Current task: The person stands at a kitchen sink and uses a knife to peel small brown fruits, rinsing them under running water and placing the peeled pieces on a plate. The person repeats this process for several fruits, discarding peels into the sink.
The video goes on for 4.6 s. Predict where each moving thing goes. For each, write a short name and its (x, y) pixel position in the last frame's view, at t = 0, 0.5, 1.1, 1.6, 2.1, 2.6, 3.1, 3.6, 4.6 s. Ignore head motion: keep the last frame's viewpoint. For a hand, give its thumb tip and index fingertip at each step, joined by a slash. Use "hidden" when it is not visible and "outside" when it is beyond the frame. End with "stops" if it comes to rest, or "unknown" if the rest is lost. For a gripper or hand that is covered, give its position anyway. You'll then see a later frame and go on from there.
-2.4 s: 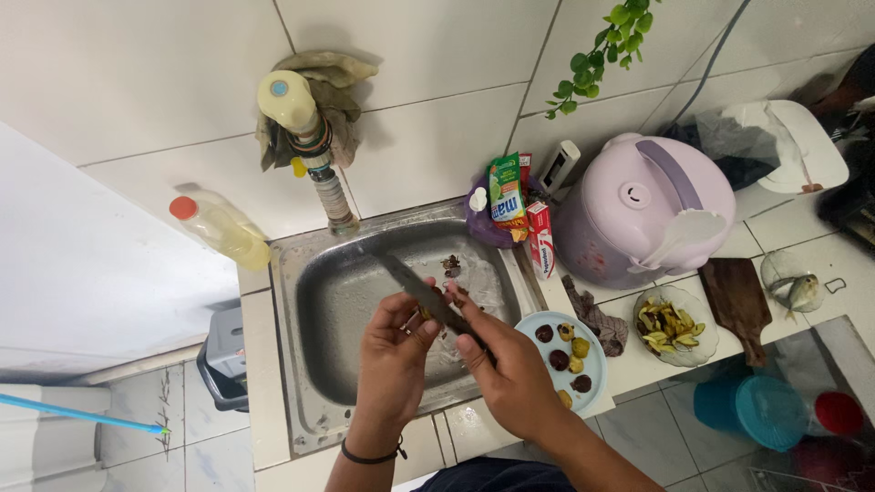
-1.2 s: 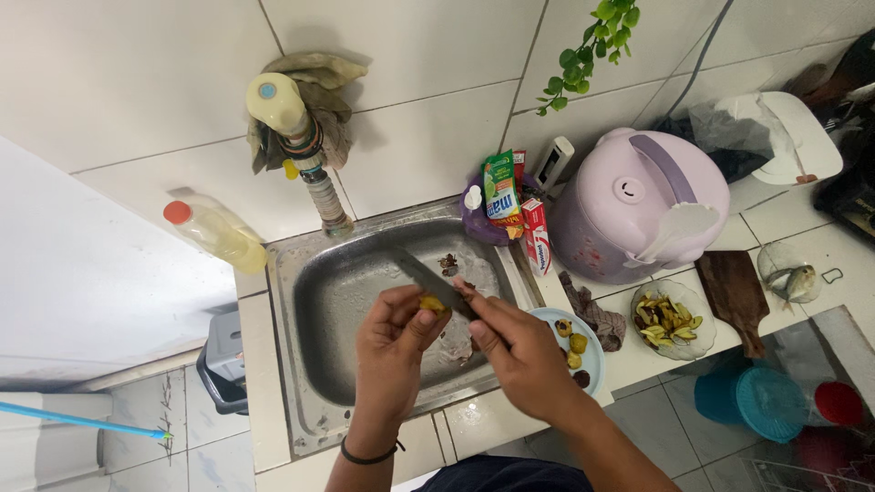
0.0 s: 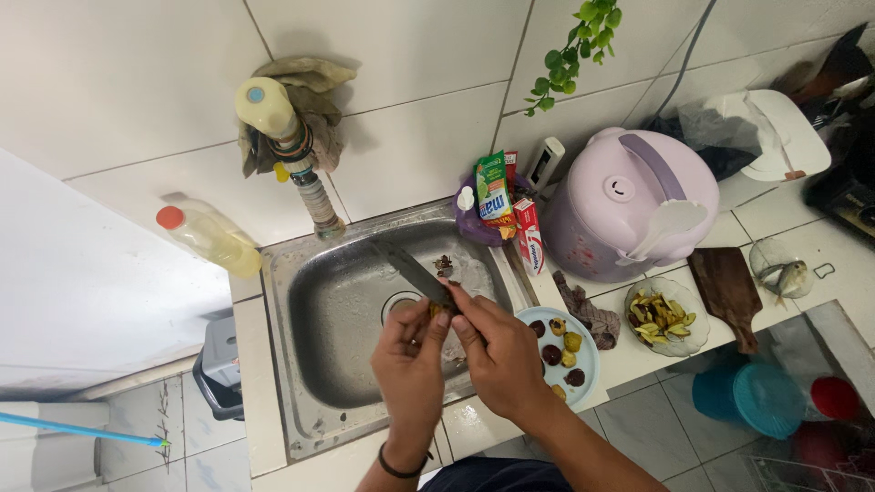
kitchen knife with black handle: (432, 287) (449, 288) (415, 309) (442, 280) (411, 312) (410, 312) (421, 299) (410, 312) (414, 298)
small brown fruit with yellow flesh: (439, 307) (413, 305) (414, 305) (421, 304) (421, 304) (420, 307) (429, 301) stops
left hand: (443, 316)/(433, 302) (416, 312)/(411, 292) (418, 317)/(407, 309) (406, 312)/(419, 286) (421, 323)/(416, 288) (424, 320)/(420, 297) (421, 312)/(423, 285) stops
right hand: (452, 313)/(447, 274) (463, 318)/(460, 273) (444, 341)/(433, 295) (463, 319)/(454, 275) (447, 345)/(438, 290) (444, 341)/(432, 291) (445, 330)/(437, 277) (446, 339)/(433, 286) (442, 328)/(435, 286)

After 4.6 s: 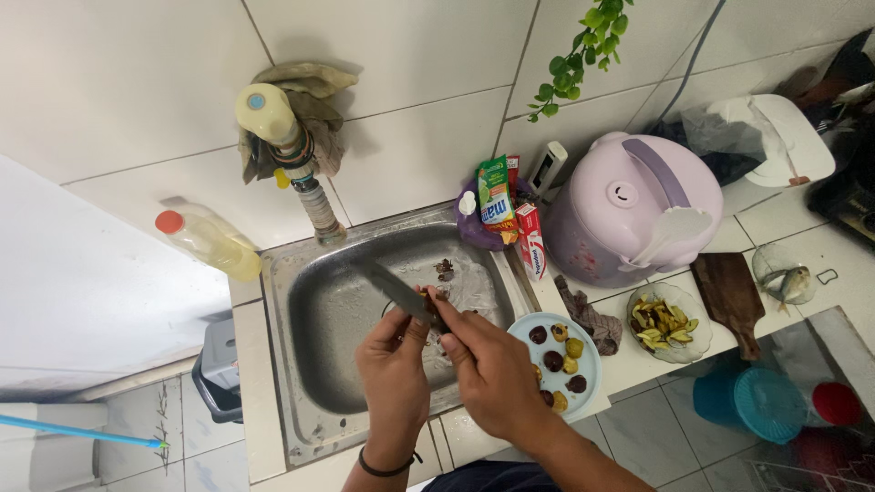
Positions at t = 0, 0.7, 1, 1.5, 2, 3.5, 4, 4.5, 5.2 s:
kitchen knife with black handle: (417, 305) (418, 309) (434, 291) (419, 323) (434, 303) (433, 296) (442, 287) (428, 308) (421, 316)
small brown fruit with yellow flesh: (427, 306) (434, 312) (439, 315) (431, 309) (435, 319) (434, 310) (445, 316) (447, 316) (435, 312)
left hand: (423, 315)/(423, 294) (430, 323)/(437, 302) (436, 328)/(435, 304) (422, 322)/(425, 294) (426, 324)/(432, 306) (431, 321)/(431, 300) (442, 329)/(441, 310) (436, 323)/(438, 312) (421, 321)/(424, 300)
right hand: (446, 336)/(439, 292) (447, 340)/(441, 288) (451, 322)/(442, 278) (452, 352)/(447, 293) (457, 340)/(448, 290) (451, 332)/(438, 293) (463, 323)/(455, 284) (459, 341)/(448, 292) (447, 348)/(446, 290)

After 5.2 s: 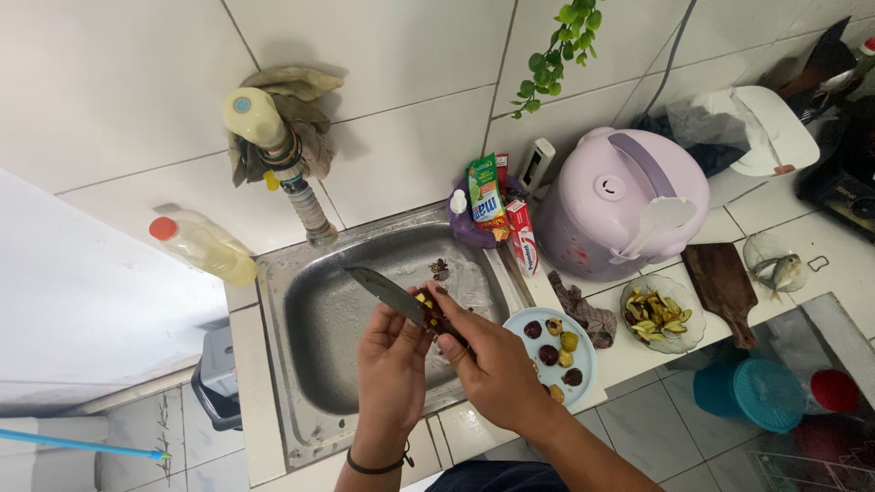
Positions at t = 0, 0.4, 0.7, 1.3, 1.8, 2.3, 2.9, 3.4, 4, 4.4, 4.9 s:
kitchen knife with black handle: (410, 307) (421, 294) (414, 309) (414, 308) (413, 307) (417, 298) (416, 308) (422, 295) (415, 304) (411, 308) (434, 287)
left hand: (413, 314)/(415, 294) (422, 320)/(419, 301) (426, 319)/(426, 296) (421, 317)/(423, 303) (422, 319)/(420, 301) (420, 320)/(417, 309) (425, 318)/(422, 313) (426, 324)/(421, 320) (415, 316)/(419, 299) (421, 318)/(419, 310) (424, 316)/(425, 290)
right hand: (437, 337)/(435, 281) (445, 323)/(435, 280) (444, 335)/(440, 286) (445, 338)/(443, 288) (444, 337)/(438, 290) (447, 335)/(434, 300) (449, 339)/(441, 288) (447, 330)/(442, 289) (447, 340)/(443, 293) (441, 337)/(435, 295) (459, 322)/(459, 282)

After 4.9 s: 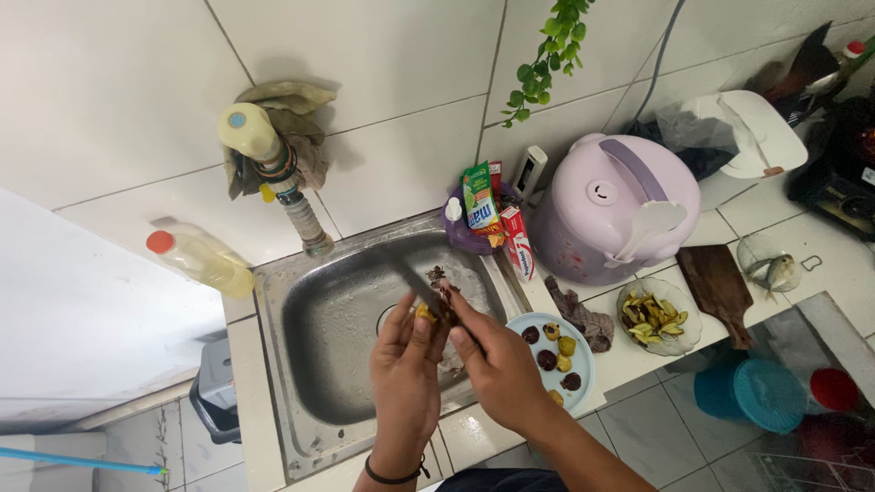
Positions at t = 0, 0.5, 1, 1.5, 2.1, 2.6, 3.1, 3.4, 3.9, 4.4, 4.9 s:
kitchen knife with black handle: (428, 294) (409, 313) (425, 299) (419, 299) (411, 319) (408, 325) (413, 318) (409, 323) (408, 324) (411, 310) (416, 311)
left hand: (419, 323)/(420, 297) (422, 332)/(425, 302) (411, 328)/(421, 314) (426, 324)/(427, 310) (413, 325)/(414, 304) (411, 330)/(413, 314) (409, 326)/(413, 303) (409, 325)/(408, 299) (410, 327)/(407, 303) (408, 330)/(410, 307) (423, 337)/(419, 311)
right hand: (453, 328)/(453, 289) (440, 336)/(431, 291) (456, 324)/(443, 292) (449, 326)/(439, 291) (444, 349)/(431, 297) (444, 353)/(431, 302) (449, 351)/(439, 300) (443, 353)/(430, 301) (441, 352)/(430, 302) (442, 345)/(429, 295) (446, 342)/(432, 298)

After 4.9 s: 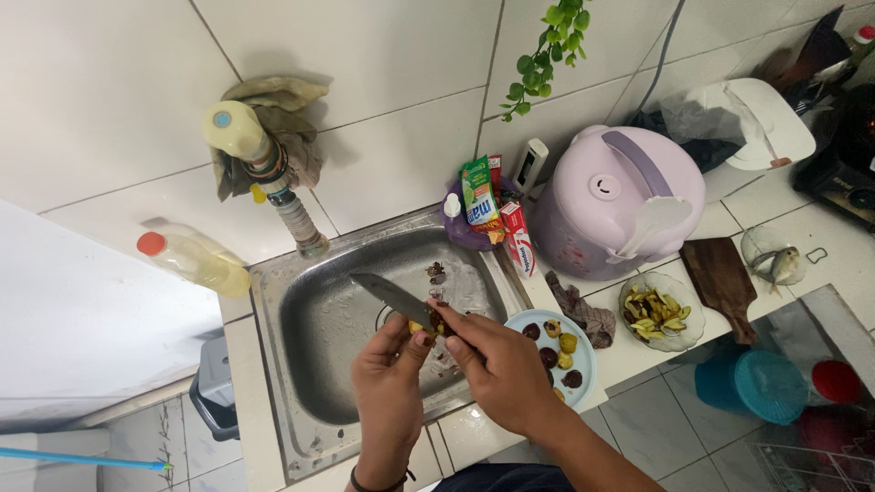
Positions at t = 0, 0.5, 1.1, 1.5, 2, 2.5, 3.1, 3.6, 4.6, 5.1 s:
kitchen knife with black handle: (416, 309) (409, 312) (412, 327) (413, 312) (429, 304) (424, 294) (349, 281) (359, 270) (399, 306) (433, 314)
small brown fruit with yellow flesh: (422, 325) (425, 323) (424, 318) (426, 329) (426, 327) (375, 333) hidden hidden (307, 302) (368, 288)
left hand: (424, 334)/(420, 308) (420, 330)/(418, 305) (405, 323)/(417, 300) (415, 331)/(427, 313) (414, 327)/(427, 309) (396, 325)/(392, 317) (265, 147)/(256, 98) (275, 128)/(256, 115) (290, 307)/(312, 292) (363, 273)/(368, 275)
right hand: (447, 341)/(433, 296) (440, 338)/(432, 301) (449, 352)/(436, 303) (448, 343)/(437, 310) (455, 335)/(446, 295) (433, 318)/(448, 270) (365, 296)/(370, 259) (349, 282)/(355, 264) (358, 293)/(359, 269) (418, 320)/(416, 284)

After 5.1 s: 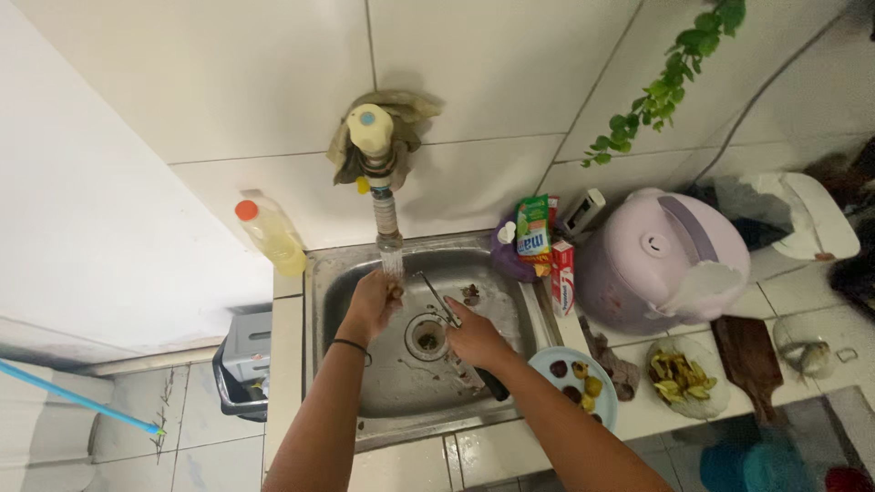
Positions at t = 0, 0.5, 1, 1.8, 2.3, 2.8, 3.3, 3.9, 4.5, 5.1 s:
kitchen knife with black handle: (458, 325) (520, 377) (595, 385) (667, 406) (659, 394) (568, 383) (472, 345) (430, 358) (437, 361) (431, 332)
small brown fruit with yellow flesh: (394, 290) (451, 346) (514, 407) (514, 407) (514, 407) (514, 407) hidden hidden hidden hidden
small dark brown fruit: (582, 408) (582, 408) (582, 408) (582, 408) (588, 407) (536, 387) (445, 353) (424, 353) (432, 348) (431, 346)
left hand: (392, 274)/(397, 277) (392, 346)/(396, 337) (494, 368)/(494, 363) (534, 400)/(545, 387) (576, 413)/(581, 403) (433, 354)/(438, 355) (429, 351)/(441, 321) (422, 352)/(428, 331) (424, 339)/(427, 332) (418, 333)/(421, 330)
right hand: (444, 328)/(445, 294) (486, 351)/(472, 333) (573, 370)/(557, 348) (643, 394)/(618, 368) (642, 390)/(619, 361) (549, 381)/(525, 354) (483, 358)/(463, 324) (463, 393)/(437, 334) (474, 396)/(445, 328) (464, 370)/(440, 327)

